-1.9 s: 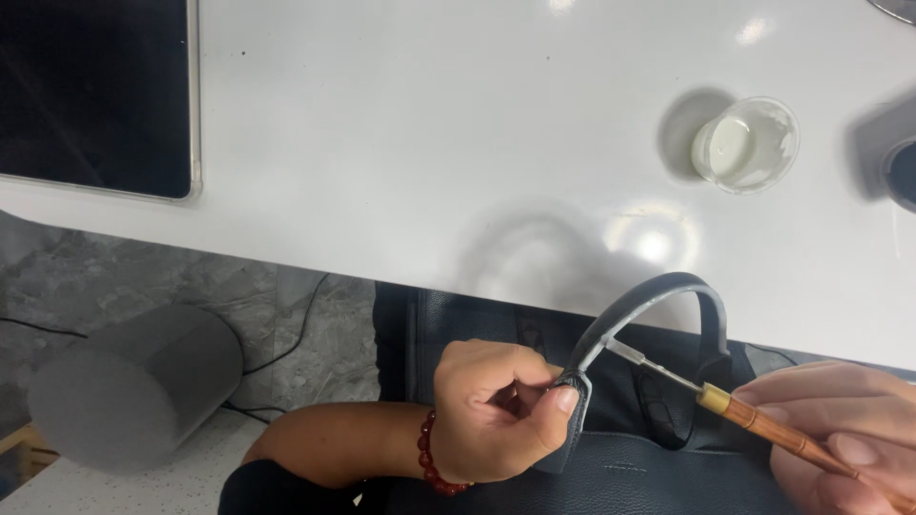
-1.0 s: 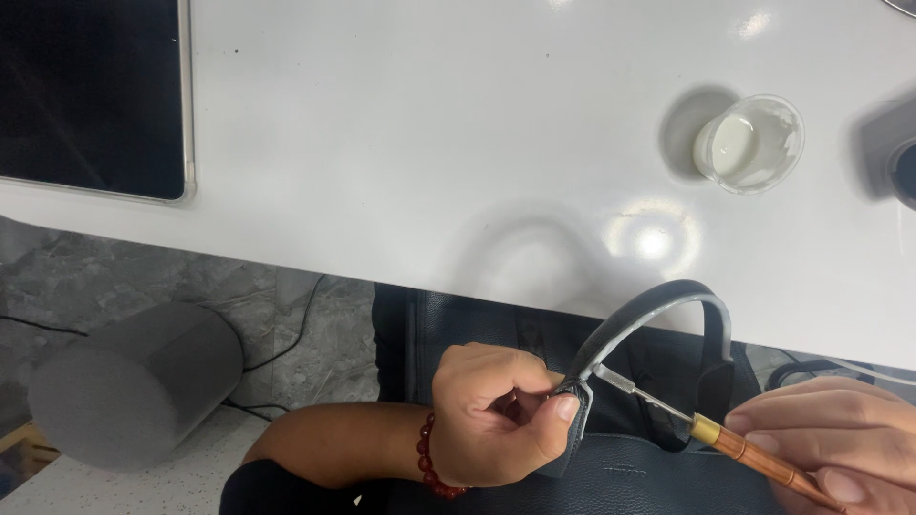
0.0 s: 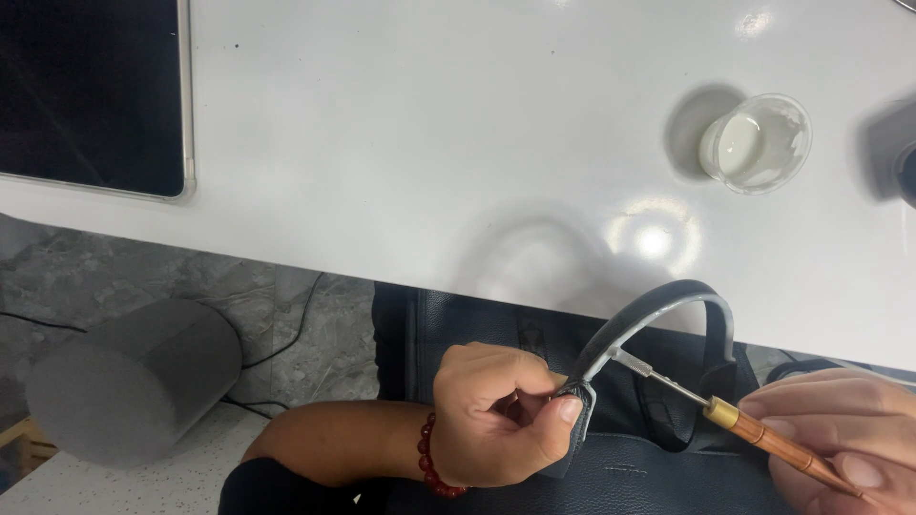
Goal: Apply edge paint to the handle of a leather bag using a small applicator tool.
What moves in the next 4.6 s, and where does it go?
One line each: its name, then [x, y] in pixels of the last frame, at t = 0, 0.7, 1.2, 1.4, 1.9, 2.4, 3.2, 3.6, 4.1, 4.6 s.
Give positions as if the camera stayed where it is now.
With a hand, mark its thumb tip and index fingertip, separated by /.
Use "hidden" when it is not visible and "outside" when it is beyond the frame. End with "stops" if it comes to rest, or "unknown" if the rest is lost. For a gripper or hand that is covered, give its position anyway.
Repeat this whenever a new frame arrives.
wooden-handled edge paint applicator: [746, 426] [736, 447] [734, 450] [744, 440] [764, 441] [761, 398] [790, 387] [765, 407] [752, 426] [751, 424]
right hand: [825, 490]/[840, 434] [792, 469]/[787, 443] [808, 457]/[778, 442] [799, 455]/[775, 439] [861, 472]/[818, 429] [897, 428]/[857, 384] [911, 429]/[865, 395] [888, 454]/[863, 408] [892, 449]/[847, 412] [889, 442]/[844, 405]

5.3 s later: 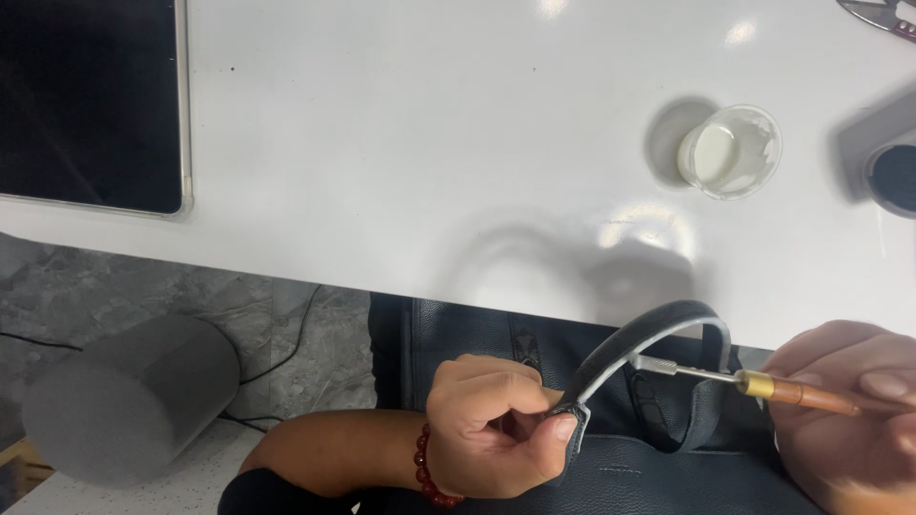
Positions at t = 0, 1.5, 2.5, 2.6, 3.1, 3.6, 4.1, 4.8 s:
wooden-handled edge paint applicator: [783, 391] [794, 390] [818, 385] [820, 385] [811, 386] [817, 387] [854, 396] [726, 448]
left hand: [570, 410]/[540, 422] [562, 411]/[537, 421] [555, 413]/[532, 422] stops
right hand: [898, 425]/[852, 377] outside/[887, 378] outside/[896, 389] outside/[892, 377] outside/[884, 375] outside/[894, 386] outside/[896, 415] [782, 482]/[764, 453]

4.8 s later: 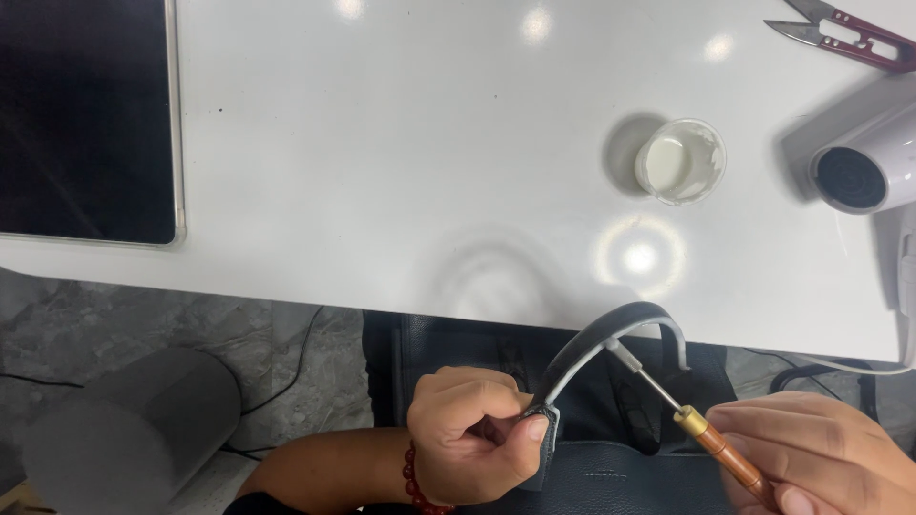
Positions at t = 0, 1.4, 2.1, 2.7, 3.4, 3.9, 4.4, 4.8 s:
wooden-handled edge paint applicator: [710, 439] [681, 461] [758, 461] [772, 463] [824, 470] [894, 433] [796, 456] [781, 456]
dark leather bag with handles: [570, 435] [564, 435] [550, 437] stops
left hand: [541, 413]/[516, 424] [543, 410]/[519, 422] [545, 397]/[530, 390] [542, 399]/[525, 391] [545, 403]/[527, 392] [541, 394]/[523, 377] [542, 399]/[526, 384] [543, 401]/[527, 386]
right hand: [762, 468]/[746, 443] [698, 464]/[705, 445] [742, 447]/[765, 447] [753, 458]/[774, 451] [815, 465]/[816, 449] [773, 466]/[777, 456] [836, 461]/[851, 430] [853, 444]/[824, 434]

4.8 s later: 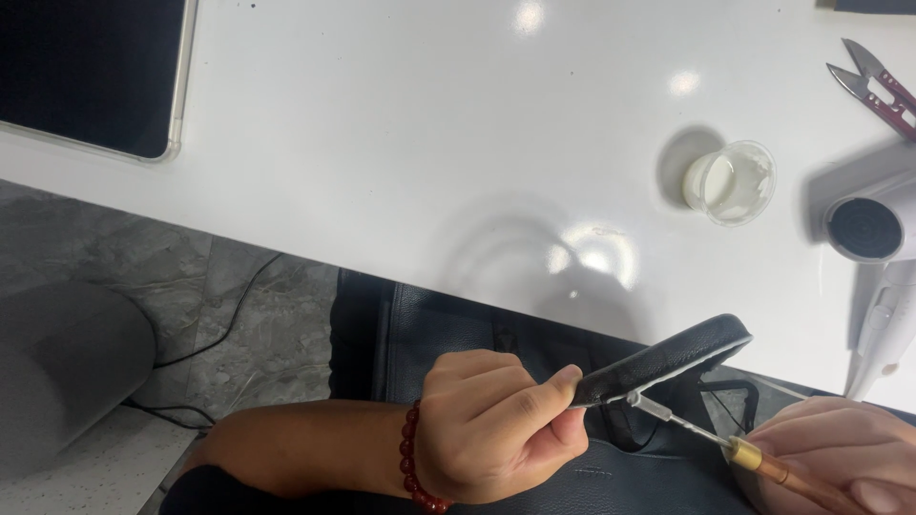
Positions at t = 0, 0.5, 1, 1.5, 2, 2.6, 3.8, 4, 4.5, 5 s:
wooden-handled edge paint applicator: [769, 466] [760, 471] [753, 474] [750, 475] [751, 478] [740, 478] [767, 434] [715, 446] [723, 427] [718, 429]
left hand: [585, 395]/[577, 377] [586, 395]/[578, 375] [588, 395]/[579, 378] [589, 399]/[579, 382] [589, 397]/[577, 382] [591, 400]/[577, 385] [580, 387]/[571, 396] [579, 386]/[570, 395] stops
right hand: [839, 460]/[810, 449] [830, 469]/[790, 464] [831, 474]/[781, 467] [833, 485]/[781, 471] [785, 488]/[771, 471] [805, 486]/[767, 468] [857, 485]/[857, 449] [781, 479]/[773, 457] [774, 463]/[768, 436] [773, 465]/[768, 436]

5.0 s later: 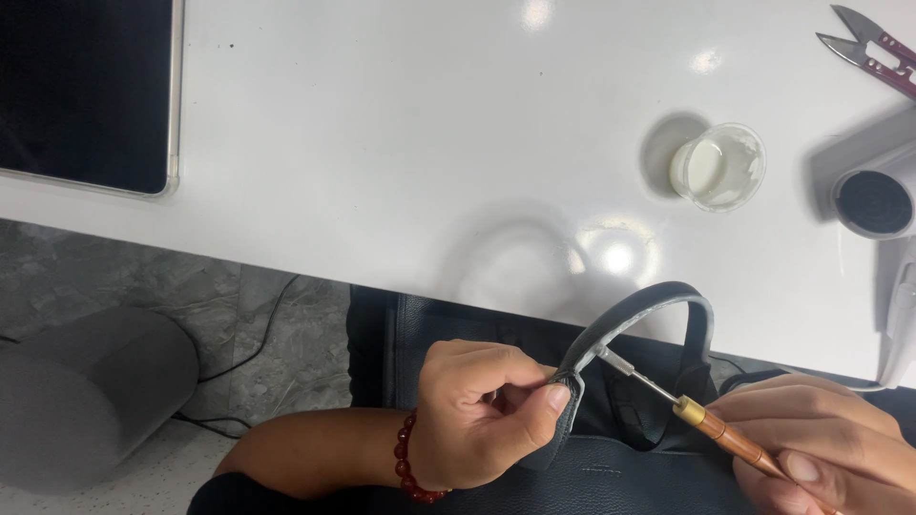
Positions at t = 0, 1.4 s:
wooden-handled edge paint applicator: [711, 425] [748, 407]
right hand: [769, 461]/[764, 431] [785, 454]/[811, 426]

